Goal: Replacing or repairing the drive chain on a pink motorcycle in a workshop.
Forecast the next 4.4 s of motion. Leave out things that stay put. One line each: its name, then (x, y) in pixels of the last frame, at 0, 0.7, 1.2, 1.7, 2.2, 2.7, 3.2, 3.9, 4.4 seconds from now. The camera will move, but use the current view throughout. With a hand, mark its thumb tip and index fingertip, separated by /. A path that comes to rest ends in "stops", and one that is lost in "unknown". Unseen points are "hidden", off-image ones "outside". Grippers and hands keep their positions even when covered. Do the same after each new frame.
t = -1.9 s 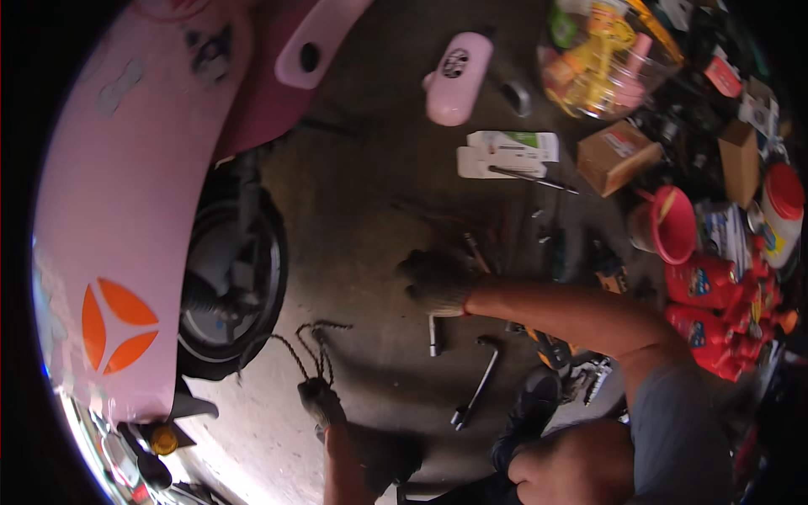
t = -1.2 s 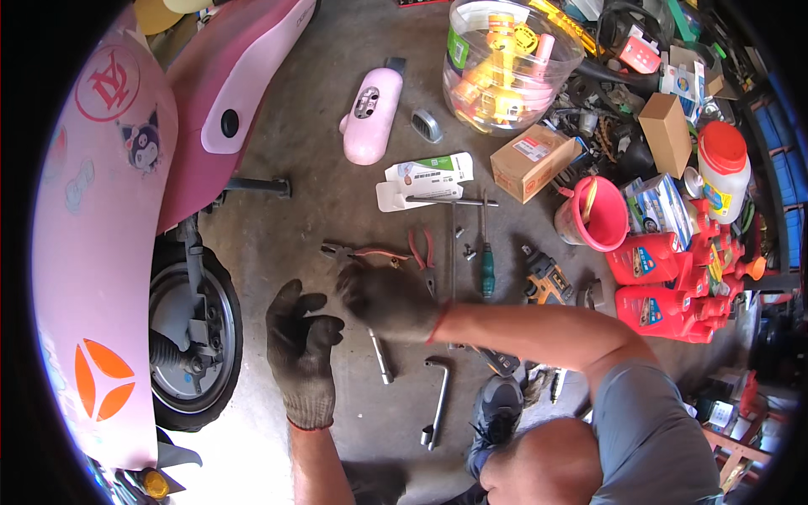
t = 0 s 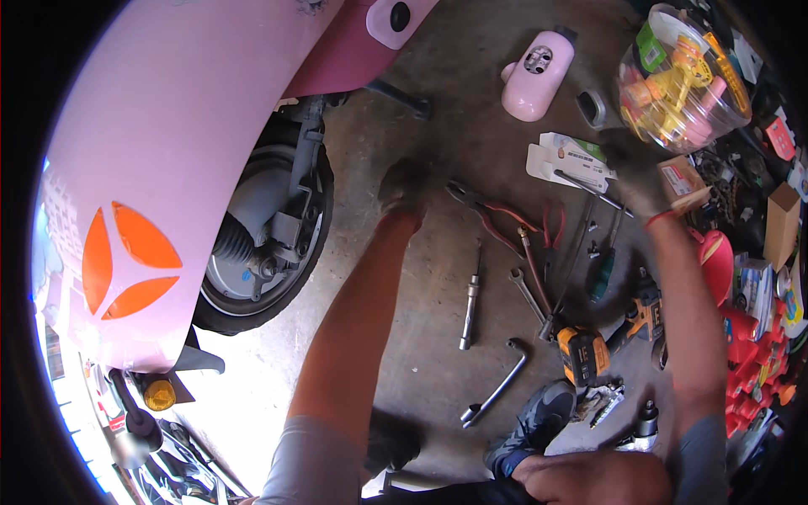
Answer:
left hand: (435, 167)/(421, 161) (441, 166)/(422, 155) (434, 181)/(431, 183) (436, 185)/(436, 185) (459, 181)/(460, 174) (466, 165)/(461, 158) (479, 175)/(471, 153) (364, 239)/(361, 218) (347, 208)/(335, 184)
right hand: (607, 152)/(603, 140) (453, 164)/(457, 157) (461, 167)/(463, 159) (457, 174)/(462, 161) (466, 167)/(464, 166) (617, 226)/(617, 226) (648, 243)/(648, 234) (622, 357)/(624, 343) (468, 228)/(472, 205)

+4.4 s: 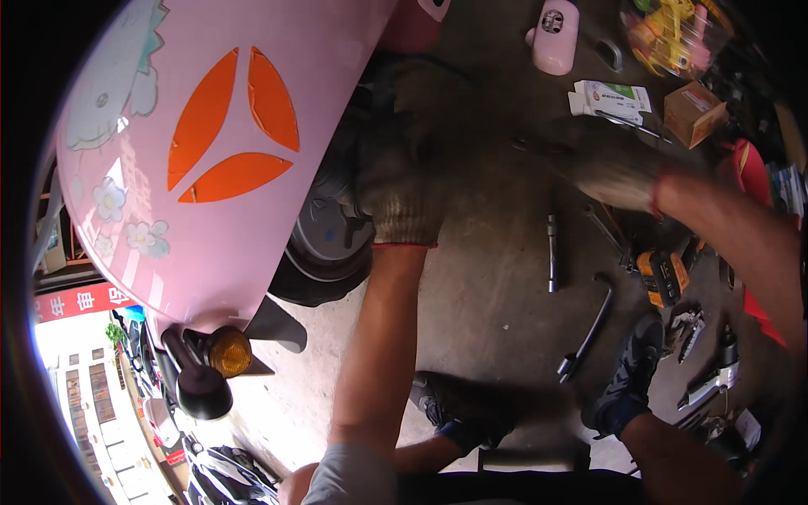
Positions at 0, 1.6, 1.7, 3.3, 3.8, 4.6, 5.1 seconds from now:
left hand: (435, 141)/(421, 120) (429, 163)/(428, 141) (430, 163)/(429, 140) (417, 221)/(410, 211) (398, 188)/(402, 181) (395, 167)/(397, 158) (397, 169)/(401, 161)
right hand: (545, 147)/(541, 132) (389, 77)/(385, 84) (391, 76)/(387, 85) (385, 126)/(379, 138) (381, 128)/(382, 147) (393, 101)/(388, 99) (388, 82)/(380, 86)

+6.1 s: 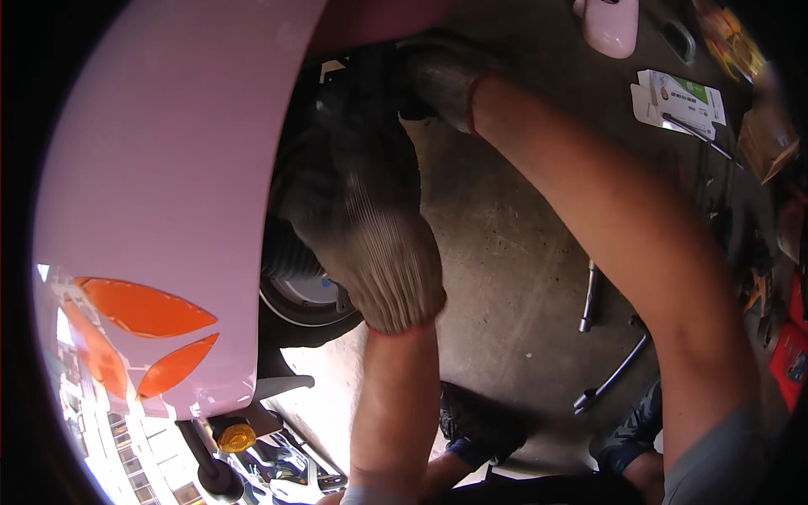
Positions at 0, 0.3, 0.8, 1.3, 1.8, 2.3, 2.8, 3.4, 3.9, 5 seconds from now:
left hand: (382, 134)/(365, 115) (346, 89)/(334, 90) (366, 103)/(357, 83) (375, 113)/(364, 87) (372, 136)/(365, 115) (389, 135)/(381, 125) (393, 135)/(384, 128) (394, 123)/(383, 109) (389, 128)/(380, 123) (359, 152)/(356, 145)
right hand: (388, 62)/(375, 71) (366, 90)/(360, 89) (366, 70)/(355, 75) (353, 78)/(341, 77) (371, 95)/(361, 103) (384, 93)/(376, 94) (385, 97)/(383, 103) (374, 101)/(362, 84) (365, 107)/(352, 96) (358, 103)/(350, 100)

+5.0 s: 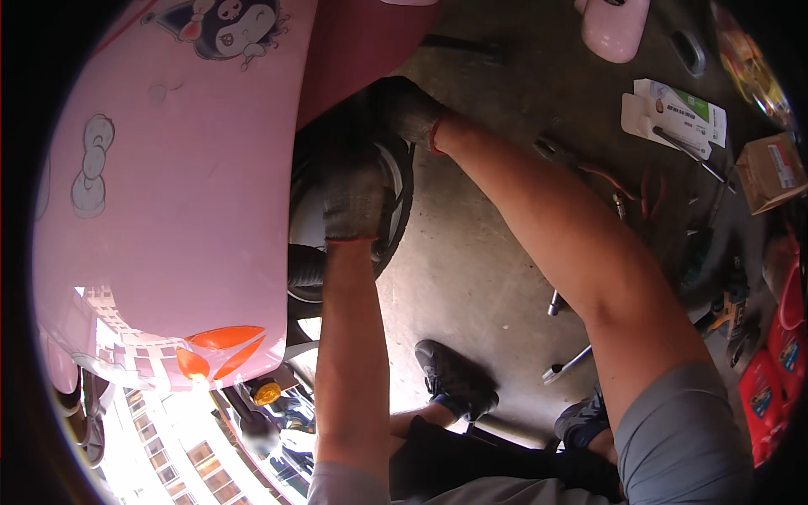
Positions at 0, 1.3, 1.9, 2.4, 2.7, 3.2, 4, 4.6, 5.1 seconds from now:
left hand: (369, 154)/(366, 147) (413, 287)/(407, 271) (389, 257)/(373, 238) (381, 249)/(367, 228) (384, 249)/(374, 228) (417, 334)/(427, 323) (488, 395)/(505, 386) (501, 348)/(502, 336) (496, 341)/(501, 329)
right hand: (366, 108)/(360, 101) (436, 146)/(423, 139) (497, 217)/(489, 207) (618, 305)/(610, 284) (635, 446)/(637, 437) outside unknown

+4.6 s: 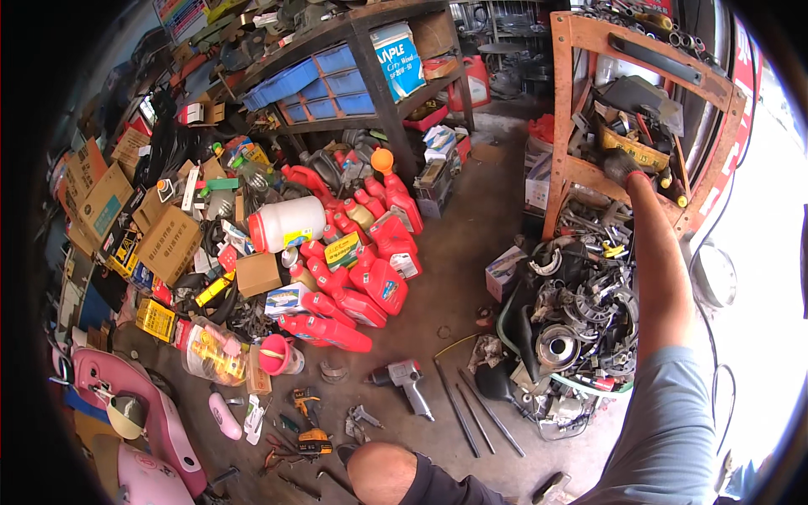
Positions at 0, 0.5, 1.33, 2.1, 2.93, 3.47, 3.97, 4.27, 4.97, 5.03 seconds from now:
short steel socket: hidden hidden hidden hidden (622, 160) (297, 378) outside outside outside outside
left hand: outside outside outside outside outside (344, 442)/(344, 439) outside outside outside outside
right hand: (604, 164)/(604, 159) (602, 151)/(600, 148) (589, 154)/(587, 147) (610, 166)/(609, 164) (623, 153)/(621, 157) (303, 336)/(312, 350) outside outside outside outside

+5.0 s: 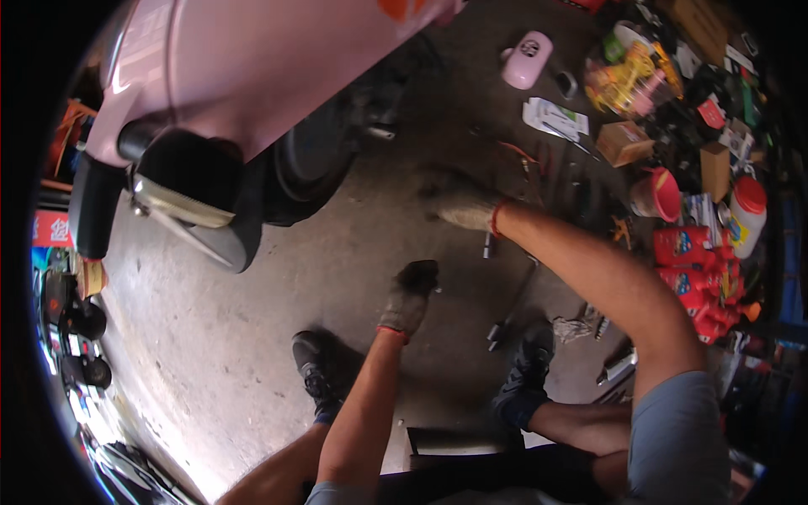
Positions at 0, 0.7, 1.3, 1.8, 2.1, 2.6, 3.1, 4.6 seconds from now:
orange and black cordless impact wrench: (616, 235) (615, 248) (600, 259) (578, 257) (582, 258) (581, 261) (564, 247) (458, 176)
left hand: (427, 279)/(436, 267) (416, 201)/(417, 186) (443, 184)/(447, 168) (479, 240)/(487, 213) (469, 212)/(473, 201) (469, 214)/(479, 207) (483, 202)/(483, 194) (389, 134)/(409, 130)
right hand: (416, 201)/(411, 191) (619, 235)/(612, 224) (570, 267)/(558, 251) (520, 286)/(516, 261) (516, 288)/(509, 264) (516, 285)/(507, 266) (508, 268)/(500, 259) (434, 197)/(432, 189)

